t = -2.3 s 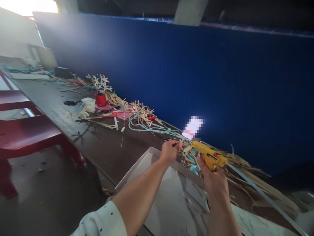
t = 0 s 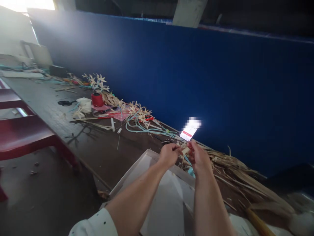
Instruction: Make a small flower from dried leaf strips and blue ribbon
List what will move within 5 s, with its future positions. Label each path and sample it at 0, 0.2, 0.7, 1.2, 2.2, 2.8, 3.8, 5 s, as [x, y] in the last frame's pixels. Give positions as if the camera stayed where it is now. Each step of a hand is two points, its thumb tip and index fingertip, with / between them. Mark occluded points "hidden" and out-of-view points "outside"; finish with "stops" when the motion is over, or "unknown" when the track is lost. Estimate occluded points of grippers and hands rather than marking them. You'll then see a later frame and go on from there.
right hand: [192, 140]/[189, 141] [191, 141]/[187, 144] [189, 144]/[187, 145] [189, 145]/[189, 146] [190, 145]/[189, 145] [191, 144]/[190, 143] [188, 148]/[188, 144] [187, 147]/[187, 146]

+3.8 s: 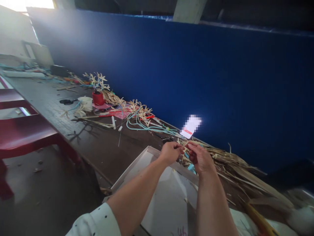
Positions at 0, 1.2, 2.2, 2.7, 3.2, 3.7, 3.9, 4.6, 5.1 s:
right hand: [188, 144]/[188, 141] [187, 144]/[187, 143] [191, 142]/[190, 142] [191, 142]/[191, 144] [191, 144]/[192, 146] [190, 143]/[191, 145] [191, 142]/[190, 143] [197, 140]/[198, 138] [186, 142]/[186, 140]

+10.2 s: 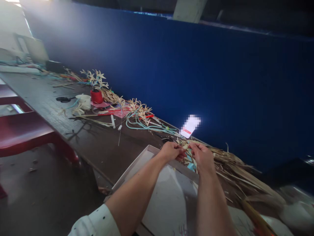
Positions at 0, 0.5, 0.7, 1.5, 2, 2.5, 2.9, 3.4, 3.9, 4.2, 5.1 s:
right hand: [190, 141]/[189, 145] [190, 141]/[189, 145] [190, 140]/[188, 143] [190, 141]/[190, 138] [195, 138]/[191, 138] [186, 142]/[184, 141] [185, 142]/[184, 141] [193, 143]/[189, 137] [193, 140]/[190, 139] stops

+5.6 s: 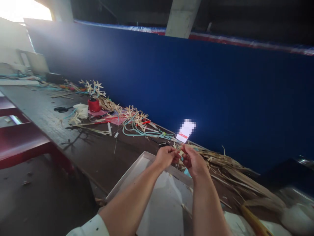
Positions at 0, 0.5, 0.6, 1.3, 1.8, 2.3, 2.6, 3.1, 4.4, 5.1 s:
right hand: [185, 146]/[184, 144] [180, 147]/[178, 146] [180, 147]/[178, 146] [184, 146]/[181, 145] [186, 144]/[181, 143] [179, 149]/[178, 149] [178, 149]/[178, 149] [179, 149]/[178, 150] [178, 149]/[178, 151] [177, 149]/[175, 146]

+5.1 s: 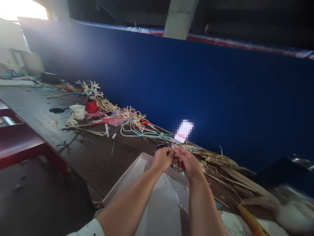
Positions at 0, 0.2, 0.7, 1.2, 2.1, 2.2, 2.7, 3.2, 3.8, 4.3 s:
right hand: [175, 150]/[173, 146] [177, 150]/[176, 147] [180, 147]/[180, 148] [181, 147]/[180, 147] unknown

